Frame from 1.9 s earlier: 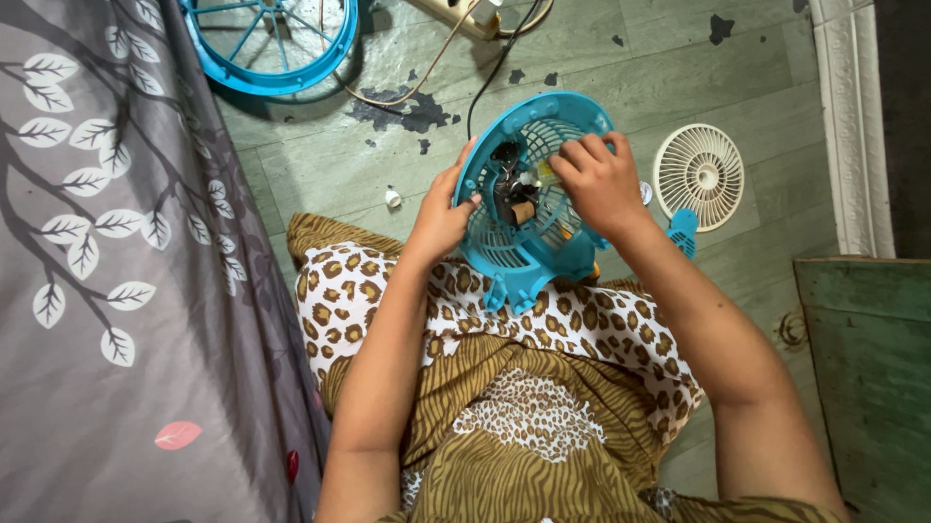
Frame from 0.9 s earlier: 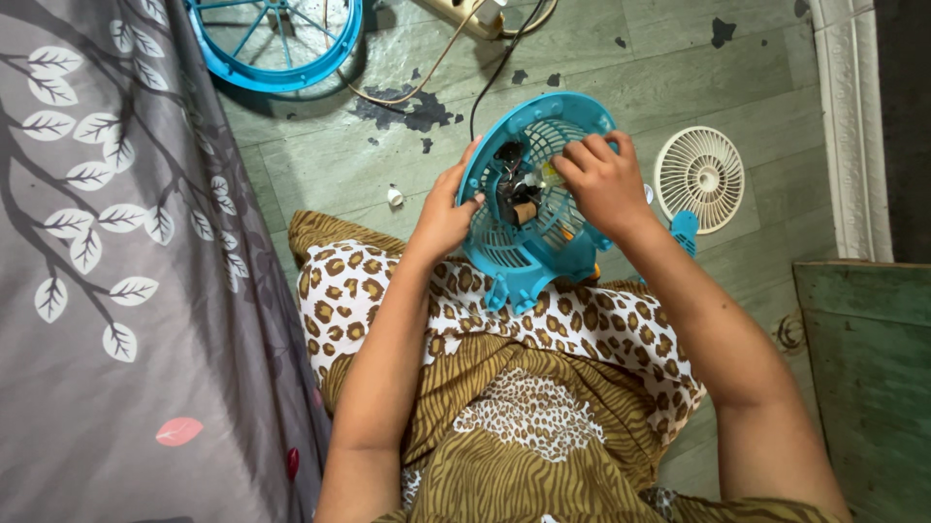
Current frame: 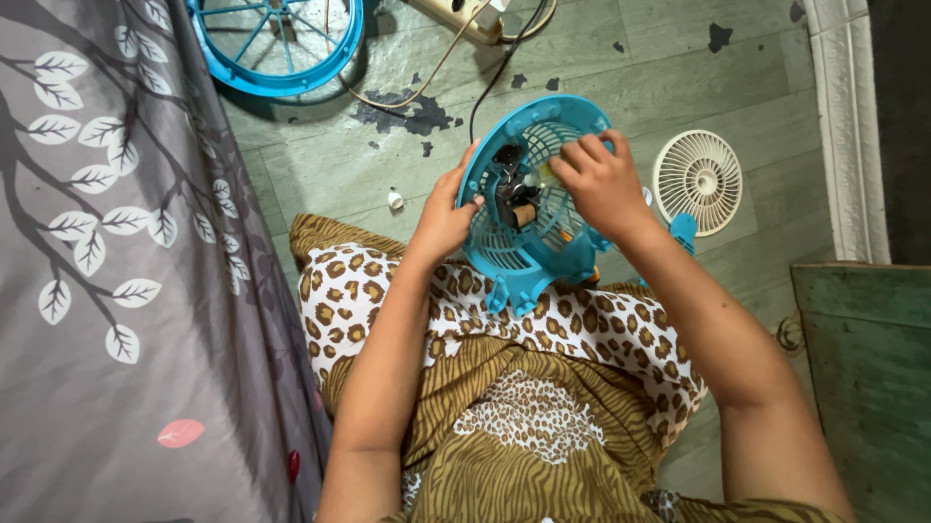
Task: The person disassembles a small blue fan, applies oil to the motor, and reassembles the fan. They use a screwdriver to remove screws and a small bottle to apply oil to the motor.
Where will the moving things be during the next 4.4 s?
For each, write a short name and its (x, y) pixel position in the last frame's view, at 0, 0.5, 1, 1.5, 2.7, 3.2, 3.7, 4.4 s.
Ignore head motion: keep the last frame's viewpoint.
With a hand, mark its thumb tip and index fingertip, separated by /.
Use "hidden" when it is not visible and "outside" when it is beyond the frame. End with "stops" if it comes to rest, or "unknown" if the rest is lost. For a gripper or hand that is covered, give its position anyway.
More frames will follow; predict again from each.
small clear oil bottle: (550, 171) (541, 170) (540, 168) (541, 170) (548, 173) (552, 173) (553, 176) (627, 174)
left hand: (480, 203)/(474, 150) (482, 203)/(477, 151) (482, 203)/(475, 151) (482, 203)/(476, 152) (474, 202)/(465, 142) (469, 197)/(459, 149) stops
right hand: (570, 172)/(555, 160) (566, 171)/(550, 161) (565, 172)/(549, 161) (565, 172)/(548, 162) (562, 176)/(558, 166) (563, 179)/(561, 168) (564, 180)/(560, 171) (615, 193)/(624, 159)

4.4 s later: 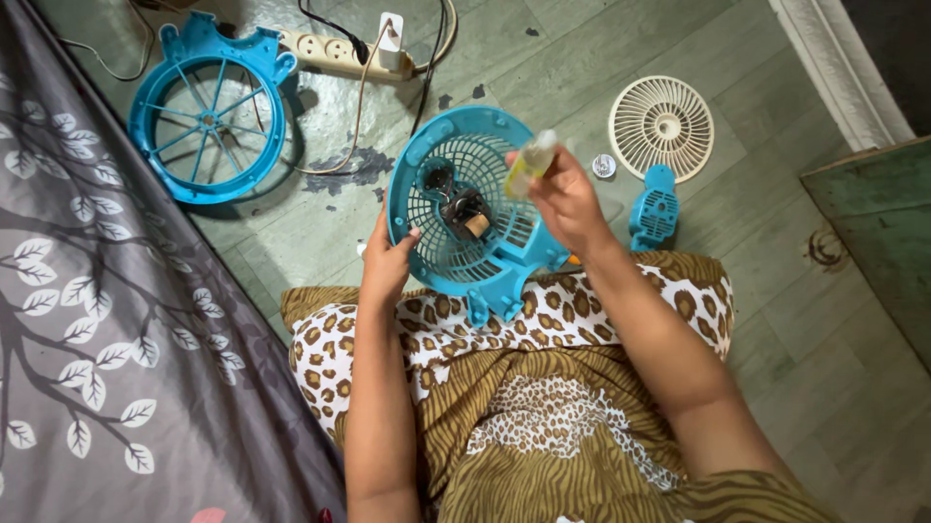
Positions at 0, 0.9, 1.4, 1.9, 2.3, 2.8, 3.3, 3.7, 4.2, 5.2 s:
small clear oil bottle: (529, 164) (502, 165) (486, 175) (484, 173) (480, 173) (474, 175) (469, 175) (468, 172) (464, 170) (505, 175)
right hand: (523, 186)/(523, 152) (492, 162)/(501, 154) (472, 176)/(485, 171) (468, 177)/(483, 168) (463, 176)/(478, 163) (457, 179)/(473, 167) (452, 183)/(472, 162) (450, 177)/(468, 164) (446, 176)/(463, 164) (500, 169)/(508, 168)

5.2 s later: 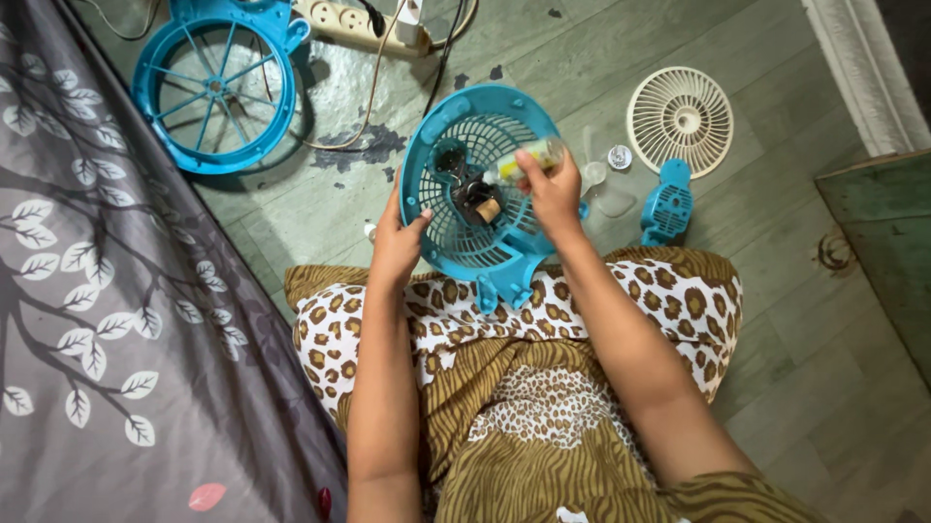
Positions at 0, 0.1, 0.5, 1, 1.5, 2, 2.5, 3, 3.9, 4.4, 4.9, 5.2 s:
small clear oil bottle: (525, 161) (518, 152) (499, 155) (498, 155) (490, 158) (494, 156) (488, 162) (490, 160) (494, 158) (492, 159) (500, 160) (534, 163)
right hand: (521, 154)/(529, 155) (504, 149)/(518, 143) (480, 155)/(499, 147) (480, 158)/(498, 150) (471, 166)/(492, 151) (476, 160)/(493, 149) (472, 164)/(492, 148) (472, 166)/(494, 148) (472, 163)/(493, 146) (476, 161)/(495, 147) (485, 159)/(504, 148) (544, 157)/(543, 156)

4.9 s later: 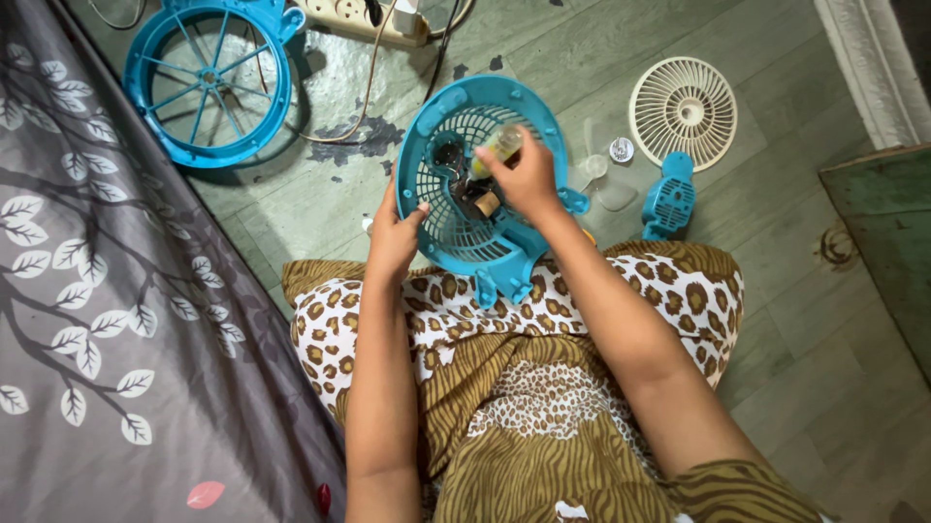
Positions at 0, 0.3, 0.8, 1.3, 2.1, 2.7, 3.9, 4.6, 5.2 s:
blue fan housing with motor: (479, 179) (461, 173) (455, 171) (453, 172) (456, 170) (442, 159) (450, 162) (477, 153) (478, 157)
small clear oil bottle: (496, 151) (530, 154) (491, 192) (487, 196) (521, 174) (666, 147) (578, 91) stops
left hand: (426, 208)/(403, 164) (412, 200)/(397, 169) (406, 199)/(389, 170) (408, 202)/(385, 168) (409, 200)/(389, 169) (391, 181)/(362, 156) (387, 173)/(386, 166) (414, 174)/(404, 154) (418, 178)/(408, 152)
right hand: (481, 150)/(501, 139) (541, 148)/(540, 147) (485, 199)/(506, 180) (483, 202)/(502, 185) (527, 177)/(536, 170) (657, 172)/(677, 137) (587, 127)/(618, 106) (491, 166)/(500, 177) (486, 170)/(486, 167)

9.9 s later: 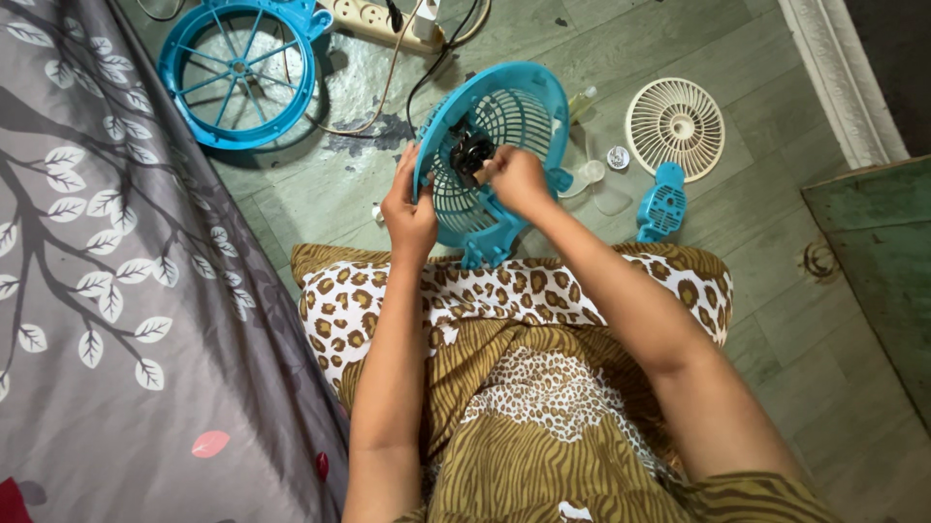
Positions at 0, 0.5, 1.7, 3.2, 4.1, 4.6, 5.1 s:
left hand: (428, 177)/(424, 150) (429, 179)/(428, 153) (428, 182)/(428, 153) (428, 182)/(424, 149) (427, 185)/(424, 151) (431, 197)/(443, 157) (466, 204)/(462, 172)
right hand: (488, 162)/(493, 168) (491, 173)/(494, 169) (492, 173)/(500, 182) (489, 167)/(491, 178) (491, 172)/(496, 173) (499, 166)/(493, 175) (520, 185)/(518, 172)

